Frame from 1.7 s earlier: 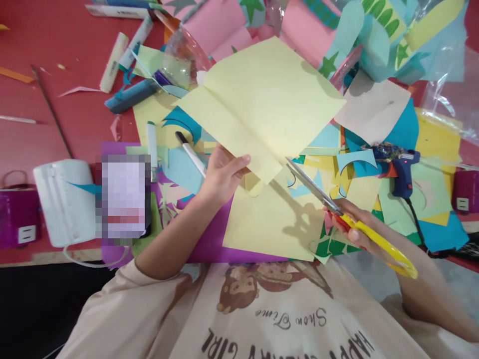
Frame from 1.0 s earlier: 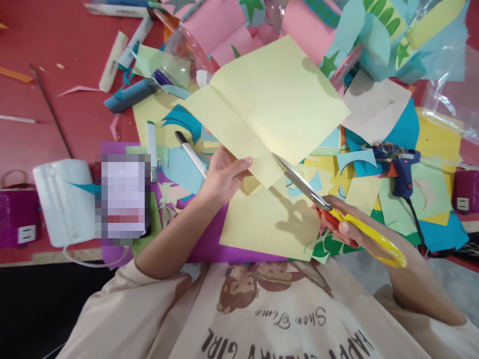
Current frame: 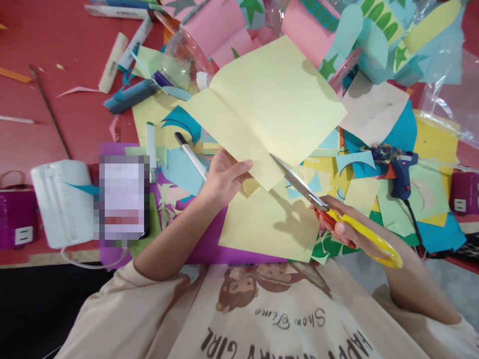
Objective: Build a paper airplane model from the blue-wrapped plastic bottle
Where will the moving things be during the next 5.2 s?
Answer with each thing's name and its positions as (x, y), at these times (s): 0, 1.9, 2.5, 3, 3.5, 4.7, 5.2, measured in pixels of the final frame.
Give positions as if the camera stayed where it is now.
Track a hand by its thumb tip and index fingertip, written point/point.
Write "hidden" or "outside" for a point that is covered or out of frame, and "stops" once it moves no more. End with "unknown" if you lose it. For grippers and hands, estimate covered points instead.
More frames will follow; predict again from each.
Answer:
scissors with yellow and red handles: (328, 209) (329, 218) (326, 219) (325, 219) (323, 218) hidden hidden
pale yellow paper sheet: (275, 106) (288, 126) (287, 122) (290, 132) (294, 137) (300, 140) (302, 151)
left hand: (256, 161)/(249, 141) (270, 177)/(262, 175) (270, 177)/(261, 173) (274, 184)/(266, 169) (279, 190)/(272, 176) (265, 168)/(265, 154) (273, 176)/(271, 166)
right hand: (331, 224)/(311, 213) (348, 241)/(311, 219) (328, 239)/(308, 216) unknown

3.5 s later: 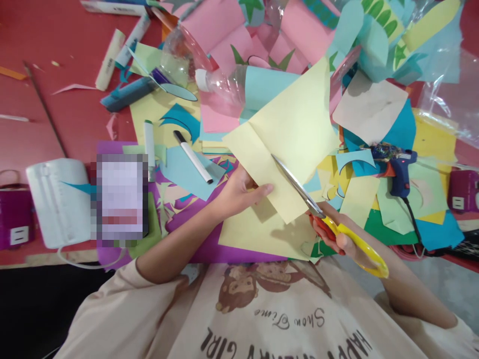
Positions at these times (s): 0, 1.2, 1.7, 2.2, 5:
pale yellow paper sheet: (293, 135) (299, 138) (302, 149) (301, 151) (299, 166)
left hand: (278, 188)/(272, 174) (264, 166)/(265, 152) (272, 174)/(271, 165) (275, 177)/(272, 170) (280, 192)/(272, 199)

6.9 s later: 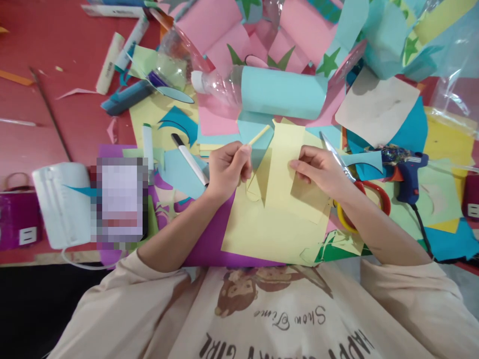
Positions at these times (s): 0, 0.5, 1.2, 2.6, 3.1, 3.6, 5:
wide pale yellow paper strip: (284, 165) (302, 142) (301, 142) (308, 150) (308, 151) (307, 152) (284, 134)
left hand: (250, 142)/(244, 168) (272, 169)/(283, 152) (273, 174)/(269, 180) (287, 172)/(273, 173) (286, 172)/(274, 176) (286, 171)/(273, 176) (264, 162)/(274, 156)
right hand: (285, 161)/(300, 170) (309, 136)/(316, 151) (307, 146)/(310, 153) (280, 169)/(289, 175) (282, 170)/(289, 174) (280, 170)/(289, 176) (301, 148)/(301, 145)

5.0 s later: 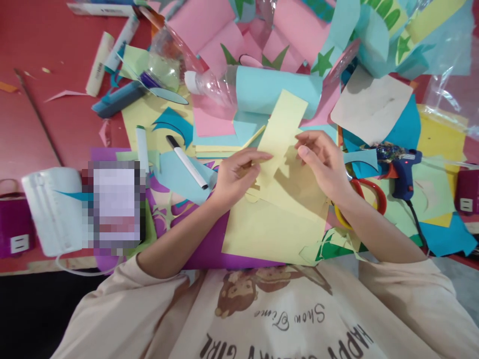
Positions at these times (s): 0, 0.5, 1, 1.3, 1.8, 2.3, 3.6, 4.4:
wide pale yellow paper strip: (280, 135) (220, 96) (220, 94) (264, 135) (268, 176) (257, 180) (249, 192) (244, 193)
blue-wrapped plastic bottle: (258, 90) (264, 82) (341, 119) (342, 168) (337, 180) (330, 186) (310, 191) (306, 186)
left hand: (261, 163)/(271, 157) (222, 135)/(243, 127) (243, 150)/(256, 138) (251, 168)/(263, 156) (268, 180)/(273, 153) (268, 193)/(273, 167) (270, 203)/(277, 175) (267, 199)/(271, 172)
right hand: (297, 148)/(297, 145) (284, 112)/(286, 61) (355, 158)/(391, 104) (355, 191)/(380, 157) (351, 199)/(369, 170) (345, 203)/(360, 174) (283, 207)/(289, 165) (277, 199)/(283, 166)

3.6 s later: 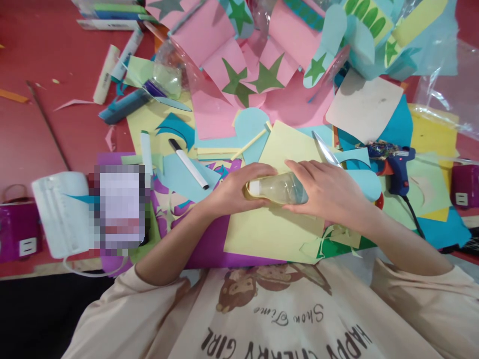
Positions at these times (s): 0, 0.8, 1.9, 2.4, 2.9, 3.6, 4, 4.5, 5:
wide pale yellow paper strip: (249, 191) (244, 192) (243, 194) (241, 196) (240, 194) (239, 193) (239, 193) (240, 191) (247, 184)
left hand: (269, 202)/(275, 174) (267, 197)/(270, 172) (270, 206)/(273, 172) (270, 213)/(276, 171) (269, 207)/(273, 170) (267, 206)/(270, 170) (267, 206)/(271, 170) (267, 208)/(268, 160) unknown
right hand: (283, 205)/(286, 164) (276, 197)/(281, 165) (278, 203)/(284, 165) (276, 210)/(283, 165) (276, 210)/(283, 168) (277, 201)/(280, 165) (277, 200)/(278, 159) (278, 197)/(278, 168) (284, 191)/(290, 165)

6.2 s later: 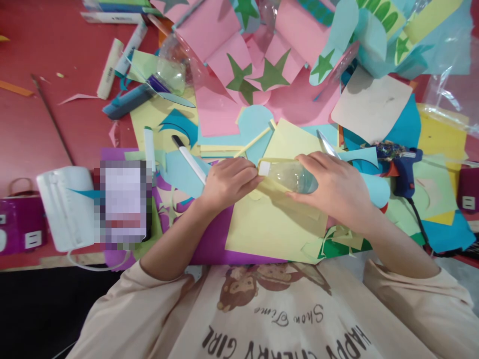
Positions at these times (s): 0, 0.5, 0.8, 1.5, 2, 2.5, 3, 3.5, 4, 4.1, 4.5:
wide pale yellow paper strip: (259, 174) (259, 175) (259, 174) (259, 176) (259, 175) (259, 173) (259, 173) (260, 173) (260, 173) (260, 173) (256, 186)
left hand: (261, 178)/(254, 180) (269, 185)/(250, 176) (263, 177)/(250, 181) (253, 173)/(248, 184) (259, 175)/(249, 181) (260, 176)/(245, 184) (256, 176)/(245, 186) (261, 179)/(245, 183) (256, 176)/(246, 185) (255, 176)/(247, 184) (259, 178)/(253, 181)
right hand: (288, 188)/(297, 163) (285, 189)/(296, 165) (287, 188)/(298, 164) (289, 188)/(296, 164) (289, 188)/(298, 165) (288, 187)/(299, 165) (288, 188)/(299, 165) (288, 189)/(299, 165) (288, 187)/(299, 164) (288, 187)/(299, 163) (290, 197)/(296, 172)

